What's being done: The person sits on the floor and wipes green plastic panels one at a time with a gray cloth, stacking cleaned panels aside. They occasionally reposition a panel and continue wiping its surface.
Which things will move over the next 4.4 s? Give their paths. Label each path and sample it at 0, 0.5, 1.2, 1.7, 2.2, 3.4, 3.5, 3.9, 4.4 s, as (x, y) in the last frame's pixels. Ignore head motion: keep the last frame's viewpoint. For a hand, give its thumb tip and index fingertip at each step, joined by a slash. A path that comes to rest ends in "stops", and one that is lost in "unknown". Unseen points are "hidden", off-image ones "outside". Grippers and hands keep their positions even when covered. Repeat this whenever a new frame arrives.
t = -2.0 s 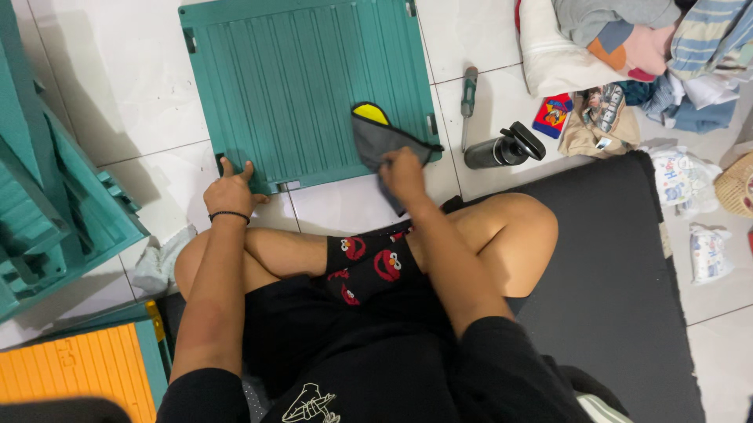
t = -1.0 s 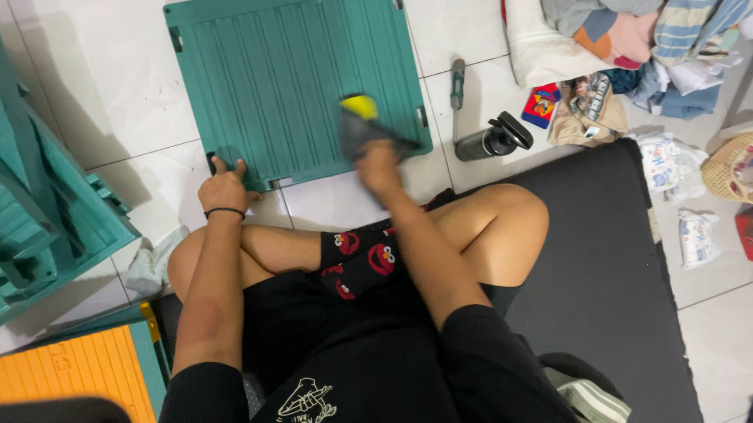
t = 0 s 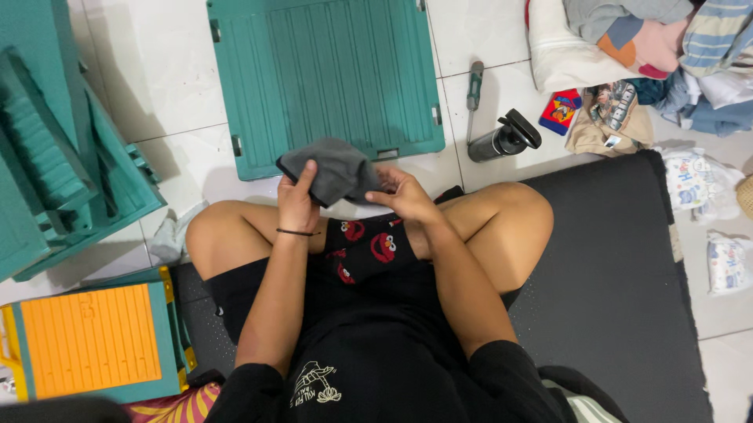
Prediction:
gray and yellow cloth: (333, 170) (377, 217) (361, 204) (351, 193) (356, 198) (405, 180) (436, 147) (438, 125) (472, 163)
left hand: (310, 166)/(309, 157) (348, 214)/(332, 170) (346, 213)/(340, 209) (342, 193)/(329, 166) (352, 205)/(316, 160) (361, 182)/(365, 162) (366, 172)/(354, 140) (391, 171)/(369, 118) (393, 181)/(371, 121)
right hand: (370, 193)/(368, 176) (361, 196)/(358, 194) (389, 165)/(398, 149) (368, 188)/(380, 149) (364, 205)/(361, 193) (405, 159)/(407, 143) (436, 143)/(437, 126) (433, 139)/(432, 141) (438, 148)/(437, 149)

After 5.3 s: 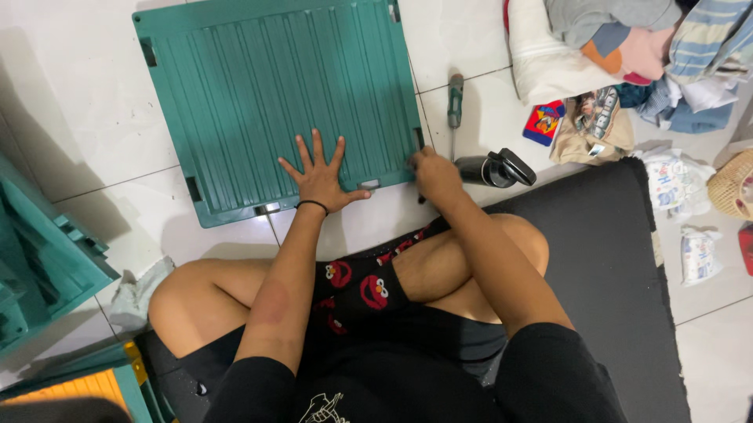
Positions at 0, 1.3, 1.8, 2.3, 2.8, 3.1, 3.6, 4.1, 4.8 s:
gray and yellow cloth: (418, 168) (444, 164) (449, 164) (449, 166) (428, 189) (450, 175) (418, 168) (416, 175) (418, 151)
right hand: (424, 164)/(416, 161) (402, 157)/(397, 156) (407, 166)/(406, 170) (406, 162)/(402, 163) (397, 173)/(393, 170) (410, 161)/(403, 159) (382, 179)/(380, 175) (373, 187)/(367, 180) (372, 153)/(370, 151)

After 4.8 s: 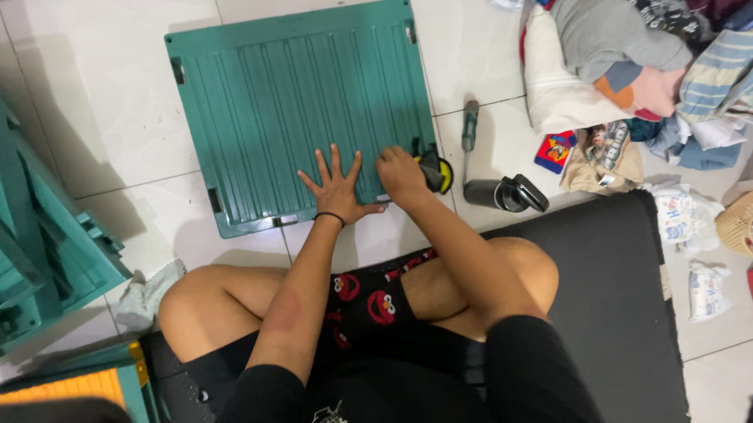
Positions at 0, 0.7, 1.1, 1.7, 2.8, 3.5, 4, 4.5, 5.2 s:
gray and yellow cloth: (431, 172) (439, 184) (431, 146) (421, 115) (408, 45) (420, 191) (406, 195) (422, 174) (419, 186)
left hand: (385, 215)/(358, 153) (386, 216)/(360, 153) (387, 216)/(360, 153) (387, 217)/(360, 155) (385, 218)/(361, 159) (383, 208)/(359, 148) (363, 286)/(359, 277) (367, 281)/(357, 278) (338, 222)/(292, 153)
right hand: (386, 170)/(384, 168) (400, 197)/(390, 194) (388, 150)/(381, 151) (369, 106)/(370, 104) (350, 35)/(349, 32) (416, 187)/(406, 175) (437, 166)/(427, 146) (427, 151)/(426, 138) (383, 198)/(372, 198)

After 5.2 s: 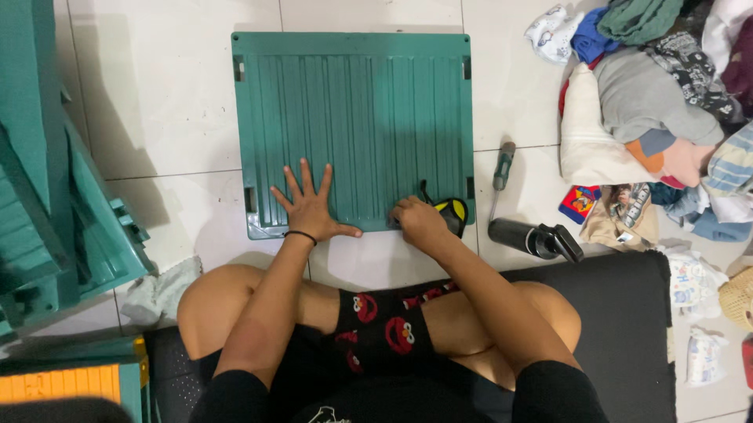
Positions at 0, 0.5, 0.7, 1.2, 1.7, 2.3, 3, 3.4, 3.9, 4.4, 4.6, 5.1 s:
gray and yellow cloth: (445, 215) (444, 204) (447, 217) (441, 78) (451, 215) (454, 88) (437, 169) (423, 76) (422, 121) (421, 137) (426, 205) (402, 95)
right hand: (408, 222)/(396, 219) (409, 210)/(393, 209) (409, 216)/(394, 212) (392, 69)/(384, 62) (412, 227)/(398, 222) (406, 75)/(399, 70) (392, 170)/(383, 164) (378, 74)/(366, 64) (380, 116)/(368, 112) (378, 144)/(365, 135) (382, 218)/(371, 212) (353, 93)/(343, 88)

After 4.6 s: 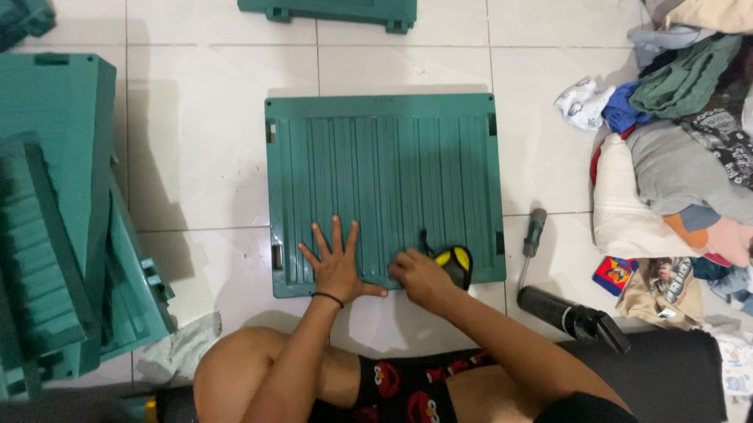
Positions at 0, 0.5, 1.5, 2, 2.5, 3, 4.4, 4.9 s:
gray and yellow cloth: (451, 266) (430, 155) (415, 154) (412, 243) (398, 262) (344, 135) (433, 125) (455, 138)
left hand: (385, 299)/(351, 222) (382, 301)/(345, 223) (383, 302)/(341, 224) (380, 296)/(339, 218) (302, 297)/(269, 216) (305, 299)/(268, 224) (304, 309)/(294, 212) (300, 311)/(294, 213)
right hand: (404, 277)/(394, 270) (381, 152)/(372, 146) (369, 153)/(358, 146) (369, 261)/(355, 246) (356, 285)/(342, 282) (296, 130)/(279, 115) (397, 97)/(385, 81) (419, 101)/(414, 81)

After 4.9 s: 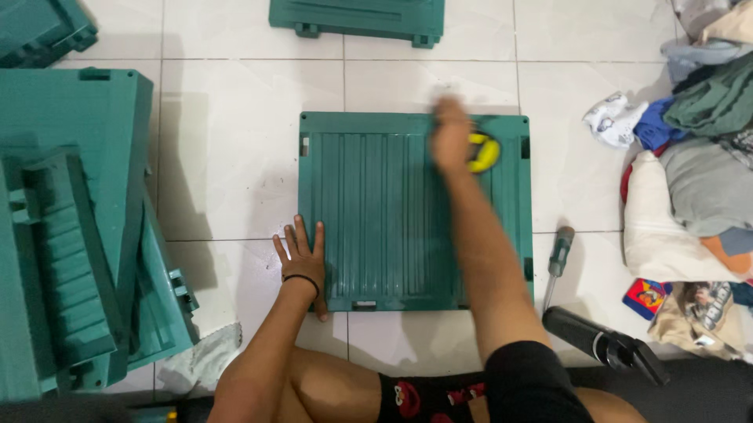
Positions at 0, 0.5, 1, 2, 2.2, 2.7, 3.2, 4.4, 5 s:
gray and yellow cloth: (478, 150) (388, 229) (501, 290) (424, 298) (411, 296) (536, 288) (487, 290) (479, 283) (492, 163)
green ribbed plastic panel: (415, 210) (409, 207) (407, 195) (412, 193) (408, 193) (402, 196) (404, 198) (361, 214) (361, 221)
left hand: (319, 322)/(315, 223) (317, 316)/(310, 221) (319, 306)/(310, 212) (355, 274)/(348, 235) (354, 277)/(347, 239) (351, 278)/(346, 241) (374, 270)/(373, 240) (432, 289)/(431, 247) (434, 295)/(432, 252)
right hand: (442, 113)/(438, 94) (345, 234)/(324, 215) (454, 264)/(467, 235) (383, 301)/(377, 294) (365, 305)/(362, 298) (503, 284)/(501, 279) (490, 296)/(493, 288) (471, 258)/(481, 251) (476, 119)/(487, 112)

